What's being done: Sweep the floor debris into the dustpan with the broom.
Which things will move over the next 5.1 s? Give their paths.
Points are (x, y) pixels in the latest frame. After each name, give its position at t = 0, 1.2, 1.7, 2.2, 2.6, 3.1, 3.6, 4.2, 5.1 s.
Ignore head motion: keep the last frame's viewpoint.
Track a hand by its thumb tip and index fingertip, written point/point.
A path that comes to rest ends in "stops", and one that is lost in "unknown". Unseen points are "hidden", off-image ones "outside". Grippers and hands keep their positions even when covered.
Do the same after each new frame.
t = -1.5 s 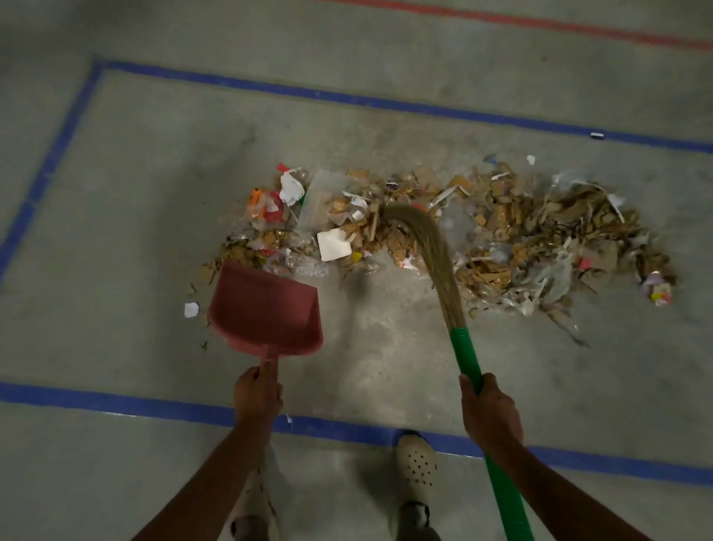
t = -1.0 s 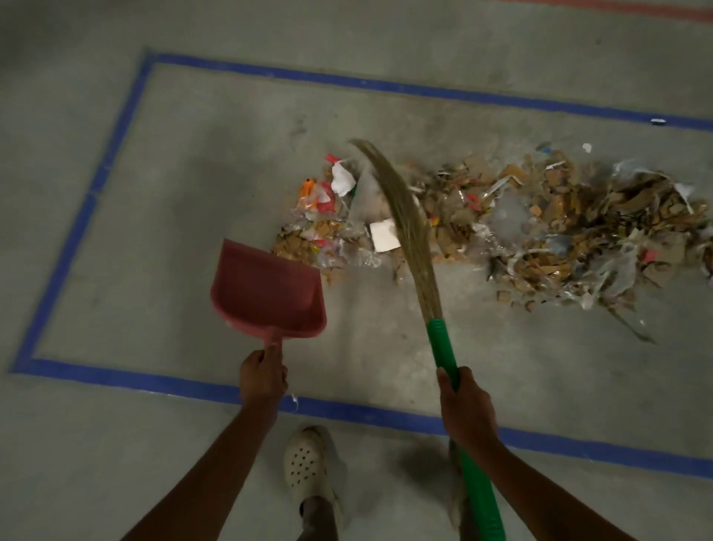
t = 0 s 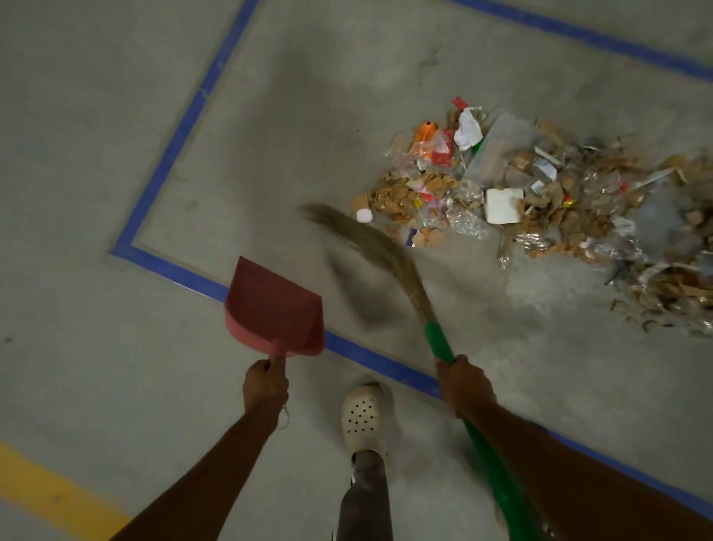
red plastic dustpan: (275, 310) (339, 255) (343, 232) (367, 180) (456, 166) (522, 183) (532, 169) (492, 162) (463, 184)
grass broom with green handle: (432, 326) (485, 343) (432, 287) (427, 236) (511, 240) (588, 265) (602, 264) (558, 245) (541, 282)
pile of cardboard, paper and plastic scraps: (540, 206) (540, 206) (540, 206) (540, 206) (647, 271) (711, 298) outside (707, 309) (684, 296)
left hand: (280, 339)/(280, 372) (340, 302)/(344, 323) (346, 283)/(355, 292) (361, 218)/(363, 230) (442, 193)/(434, 209) (500, 207)/(488, 222) (508, 195)/(496, 211) (476, 184)/(464, 205) (454, 200)/(442, 218)
right hand: (441, 357)/(453, 372) (497, 381)/(502, 398) (439, 322)/(442, 334) (421, 258)/(418, 273) (500, 260)/(489, 271) (571, 282)/(551, 290) (582, 285)/(560, 291) (544, 271)/(526, 280) (532, 298)/(519, 312)

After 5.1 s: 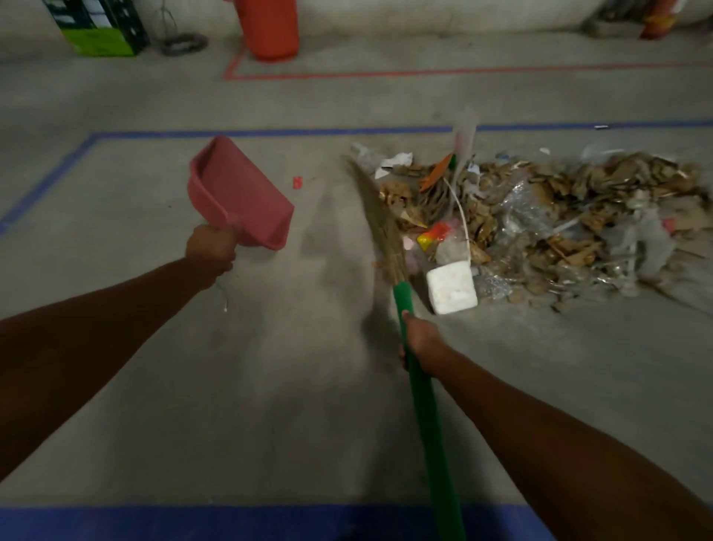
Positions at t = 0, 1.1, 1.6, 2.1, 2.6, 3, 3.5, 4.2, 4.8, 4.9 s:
red plastic dustpan: (238, 195) (218, 189) (248, 192) (350, 177) (443, 150) (425, 155) (345, 171) (373, 211) (518, 162) (539, 144)
grass broom with green handle: (401, 286) (346, 233) (367, 233) (486, 226) (588, 199) (596, 188) (520, 180) (631, 357) outside outside
pile of cardboard, paper and plastic scraps: (535, 229) (498, 214) (498, 214) (571, 220) (600, 223) (589, 220) (589, 220) (589, 220) (609, 197) (607, 193)
left hand: (242, 218)/(238, 246) (223, 211)/(228, 241) (251, 217)/(252, 244) (350, 199)/(345, 220) (437, 169)/(431, 195) (422, 174)/(415, 202) (345, 207)/(343, 228) (372, 255)/(363, 302) (520, 206)/(522, 245) (538, 185)/(543, 223)
right hand: (405, 310)/(401, 335) (352, 263)/(347, 282) (365, 257)/(360, 270) (479, 252)/(478, 264) (583, 222)/(577, 238) (593, 218)/(580, 236) (533, 213)/(528, 242) (676, 405)/(707, 458) outside outside

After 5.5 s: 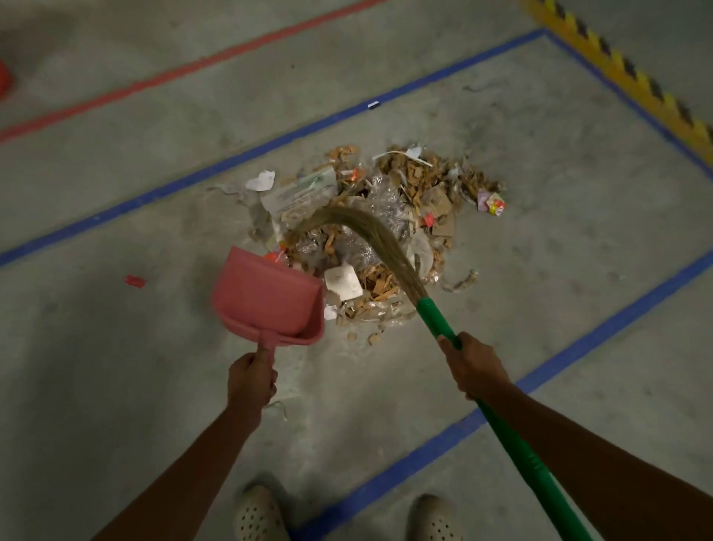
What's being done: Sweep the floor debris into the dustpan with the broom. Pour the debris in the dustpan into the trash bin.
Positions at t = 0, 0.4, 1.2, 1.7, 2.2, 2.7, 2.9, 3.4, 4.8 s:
red plastic dustpan: (269, 298) (237, 309) (285, 313) (315, 313) (311, 318) (318, 303) (319, 299) (323, 275) outside
grass broom with green handle: (424, 301) (388, 307) (445, 338) (387, 343) (399, 362) (357, 318) (360, 328) (387, 316) (349, 116)
pile of cardboard, paper and plastic scraps: (368, 229) (355, 229) (355, 229) (353, 239) (342, 243) (340, 231) (336, 225) (350, 195) (374, 201)
left hand: (272, 334)/(276, 363) (218, 345)/(207, 379) (256, 329)/(239, 355) (295, 318)/(282, 333) (301, 317)/(290, 334) (314, 297)/(302, 312) (313, 297)/(301, 313) (311, 280)/(293, 301) outside
right hand: (440, 336)/(451, 353) (391, 351)/(397, 373) (437, 367)/(438, 386) (381, 365)/(386, 373) (388, 390)/(391, 405) (352, 338)/(360, 348) (356, 351)/(365, 359) (379, 351)/(390, 366) (347, 269)/(410, 298)

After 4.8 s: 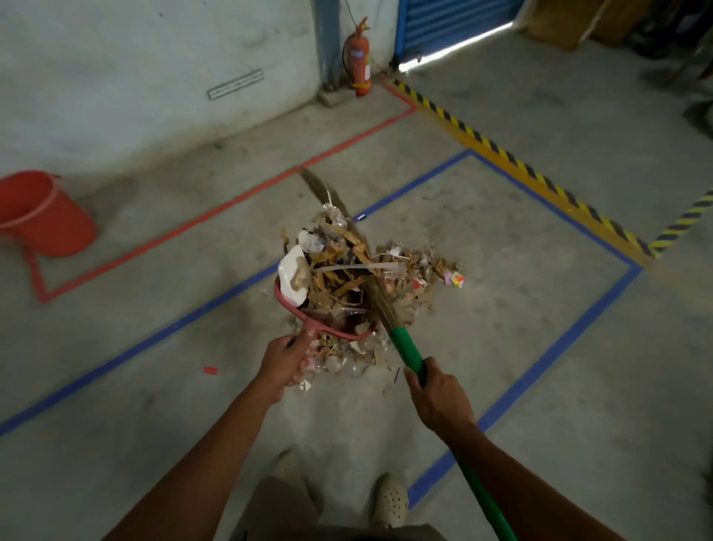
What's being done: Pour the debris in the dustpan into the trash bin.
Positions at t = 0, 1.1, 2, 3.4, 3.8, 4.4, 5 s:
red plastic dustpan: (323, 312) (3, 189) outside outside outside outside outside
grass broom with green handle: (398, 331) (94, 192) outside outside outside outside outside
left hand: (314, 325)/(308, 353) outside/(1, 229) outside outside outside outside outside
right hand: (405, 367)/(417, 370) (107, 213)/(124, 217) outside (1, 166)/(12, 167) outside/(5, 162) outside outside

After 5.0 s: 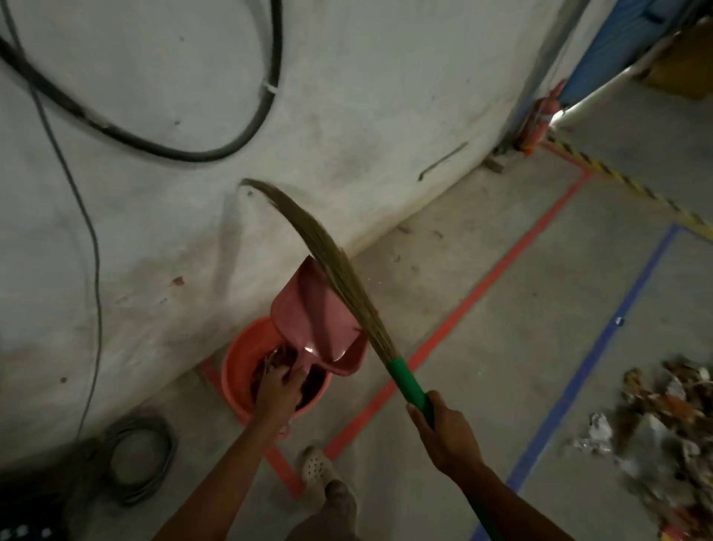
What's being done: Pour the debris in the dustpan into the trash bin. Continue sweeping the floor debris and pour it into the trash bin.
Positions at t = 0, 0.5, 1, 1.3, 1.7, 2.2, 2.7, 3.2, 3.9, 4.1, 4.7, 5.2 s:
red plastic dustpan: (319, 318) (564, 397) outside outside outside (698, 493) (672, 448) (662, 399) (631, 393) (650, 424) outside (641, 445)
grass broom with green handle: (396, 363) (633, 499) outside outside outside outside (644, 503) (702, 500) (654, 499) outside outside outside
pile of cardboard, paper and plastic scraps: (663, 446) (663, 446) (663, 446) (663, 446) (663, 446) (663, 446) (663, 446) (663, 446) (663, 446) (699, 446) stops
left hand: (307, 362)/(307, 378) (528, 431)/(517, 454) outside/(688, 458) outside outside (668, 484)/(652, 476) (643, 444)/(630, 441) (629, 396)/(624, 395) (617, 393)/(608, 392) (631, 423)/(625, 423) (691, 474)/(680, 476) (625, 428)/(610, 426)
right hand: (409, 405)/(421, 408) outside outside outside outside outside/(578, 530) (629, 497)/(613, 497) (688, 503)/(678, 508) (655, 508)/(650, 523) outside outside outside

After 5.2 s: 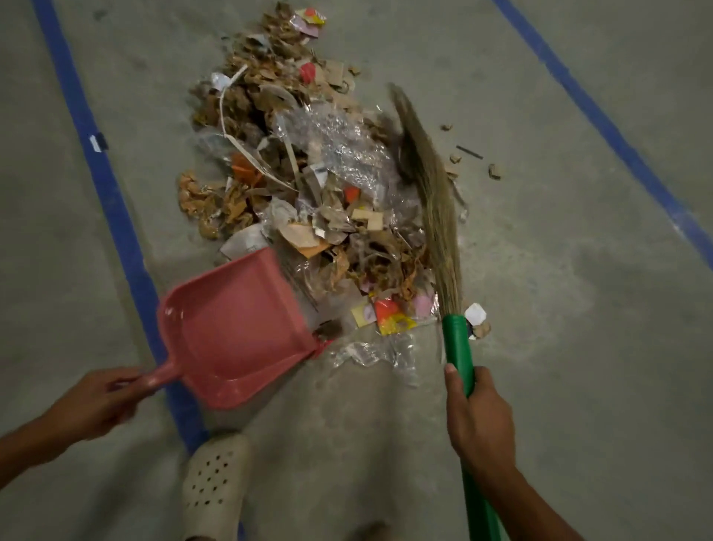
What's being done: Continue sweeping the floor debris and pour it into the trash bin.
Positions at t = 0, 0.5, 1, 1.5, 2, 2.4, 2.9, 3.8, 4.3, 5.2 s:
red plastic dustpan: (234, 329) (289, 306) (273, 305) (294, 289) (287, 295) (294, 272) (291, 253) hidden hidden hidden
grass broom with green handle: (453, 318) (412, 330) (497, 299) (385, 296) (435, 298) (368, 282) (381, 324) hidden hidden hidden
pile of cardboard, paper and plastic scraps: (312, 178) (315, 168) (323, 139) (305, 161) (301, 159) (282, 153) (256, 59) stops
left hand: (164, 371)/(155, 397) (238, 355)/(236, 374) (221, 353)/(214, 380) (272, 302)/(259, 333) (268, 313)/(254, 345) (288, 280)/(272, 314) (288, 272)/(268, 316) unknown
right hand: (453, 365)/(460, 381) (411, 370)/(426, 378) (490, 349)/(504, 370) (382, 329)/(400, 335) (430, 341)/(445, 352) (360, 314)/(373, 329) (380, 382)/(401, 385) unknown

